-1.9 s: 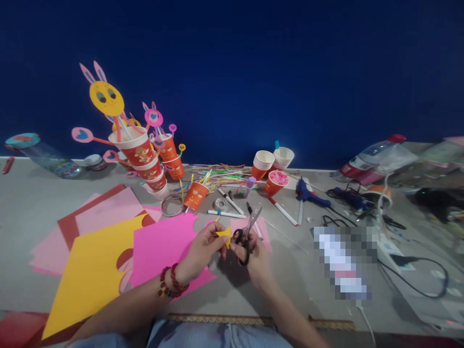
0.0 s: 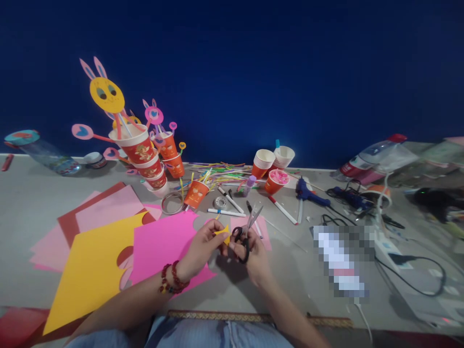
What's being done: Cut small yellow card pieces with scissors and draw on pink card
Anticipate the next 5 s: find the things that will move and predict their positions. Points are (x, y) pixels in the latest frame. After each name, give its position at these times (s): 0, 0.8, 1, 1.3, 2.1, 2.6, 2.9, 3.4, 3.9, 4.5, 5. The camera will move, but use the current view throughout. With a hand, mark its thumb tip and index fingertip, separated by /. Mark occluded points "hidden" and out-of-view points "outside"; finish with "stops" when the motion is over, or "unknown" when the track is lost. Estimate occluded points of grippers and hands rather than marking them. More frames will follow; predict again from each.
left hand: (229, 232)/(223, 235) (228, 231)/(222, 234) (228, 231)/(222, 234) (228, 231)/(222, 234) (227, 231)/(221, 235) (226, 232)/(220, 237) (227, 232)/(221, 237) (227, 230)/(220, 235) (226, 230)/(221, 235) (227, 231)/(221, 237) (222, 238)/(224, 236)

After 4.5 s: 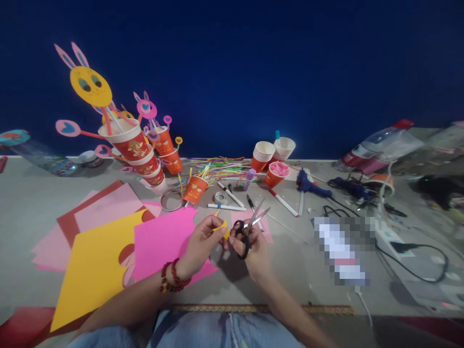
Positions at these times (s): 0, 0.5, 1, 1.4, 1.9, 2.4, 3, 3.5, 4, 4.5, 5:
black-handled scissors: (248, 227) (252, 225) (252, 224) (251, 226) (254, 218) (256, 221) (256, 220) (256, 220) (255, 219) stops
left hand: (226, 226)/(221, 233) (222, 234)/(224, 231) (221, 228)/(224, 233) (231, 230)/(228, 231) (233, 233)/(229, 237) (229, 229)/(224, 234) (229, 228)/(223, 233) (228, 228)/(223, 234) (228, 228)/(222, 233) (232, 234)/(227, 237) (233, 234)/(228, 236)
right hand: (226, 239)/(238, 233) (231, 234)/(240, 227) (232, 234)/(239, 227) (230, 237)/(240, 229) (235, 229)/(245, 220) (238, 225)/(245, 220) stops

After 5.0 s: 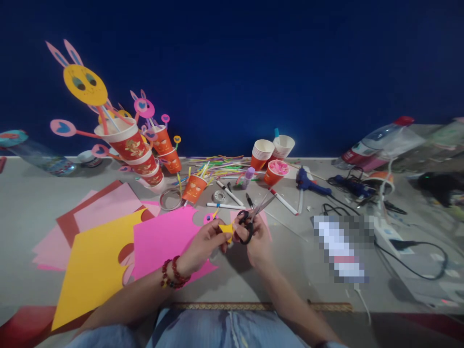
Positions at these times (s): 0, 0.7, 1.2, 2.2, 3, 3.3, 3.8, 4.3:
black-handled scissors: (251, 217) (253, 223) (246, 232) (249, 226) (247, 230) stops
left hand: (231, 233)/(227, 235) (229, 230)/(225, 232) (226, 230)/(223, 230) (223, 226)/(219, 230) (224, 227)/(220, 229) (224, 227)/(220, 230) stops
right hand: (232, 224)/(240, 219) (234, 230)/(241, 224) (224, 240)/(238, 234) (230, 232)/(237, 231) (227, 236)/(237, 229) stops

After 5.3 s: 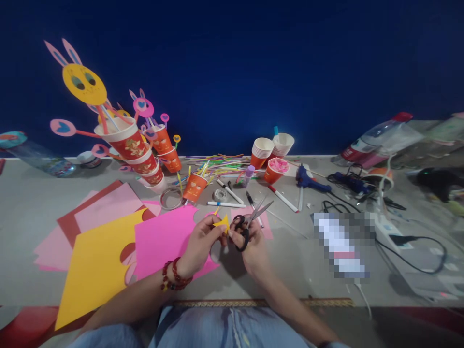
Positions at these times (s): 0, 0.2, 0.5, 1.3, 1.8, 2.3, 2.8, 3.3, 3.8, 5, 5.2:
black-handled scissors: (248, 221) (248, 222) (248, 221) (249, 221) (247, 222) (247, 223) (247, 228) (232, 249) (231, 246) stops
right hand: (228, 229)/(236, 225) (228, 229)/(236, 225) (228, 229)/(237, 225) (229, 229)/(237, 224) (228, 230)/(237, 225) (228, 229)/(237, 225) (232, 235)/(238, 233) (227, 260)/(232, 262) (224, 257)/(231, 258) (223, 256)/(232, 259) (223, 254)/(234, 258)

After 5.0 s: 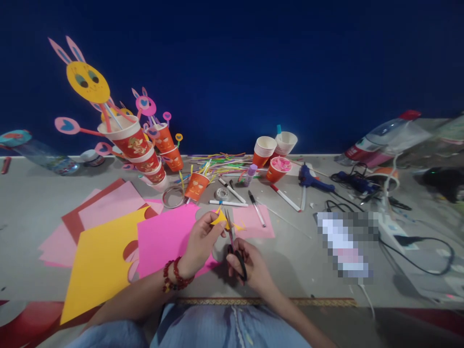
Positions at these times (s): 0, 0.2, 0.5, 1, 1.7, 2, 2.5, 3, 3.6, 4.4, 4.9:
black-handled scissors: (234, 244) (235, 244) (244, 244) stops
small yellow card piece: (220, 218) (221, 218) (227, 226) (229, 230) stops
left hand: (226, 221)/(224, 226) (227, 221)/(224, 226) (231, 227)/(227, 234) (235, 232)/(230, 237) stops
right hand: (225, 254)/(235, 257) (226, 253)/(236, 257) (237, 255)/(249, 256) (238, 259)/(250, 260) stops

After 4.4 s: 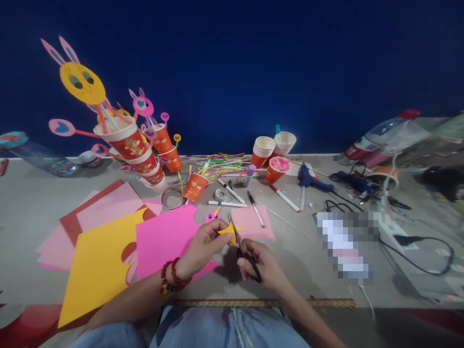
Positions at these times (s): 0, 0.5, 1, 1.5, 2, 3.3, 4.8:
black-handled scissors: (239, 246) (239, 247) (239, 247) (240, 246) (244, 245) (233, 248) (248, 222)
small yellow card piece: (228, 230) (228, 230) (228, 231) (229, 231) (228, 231) (219, 221) (227, 237)
left hand: (235, 232)/(230, 238) (234, 233)/(231, 239) (233, 233)/(230, 239) (234, 232)/(231, 240) (233, 231)/(231, 239) (223, 221)/(224, 227) (235, 238)/(231, 244)
right hand: (237, 260)/(247, 260) (236, 259)/(246, 260) (234, 259)/(247, 259) (235, 258)/(248, 259) (239, 256)/(250, 258) (226, 261)/(238, 260) (230, 235)/(241, 223)

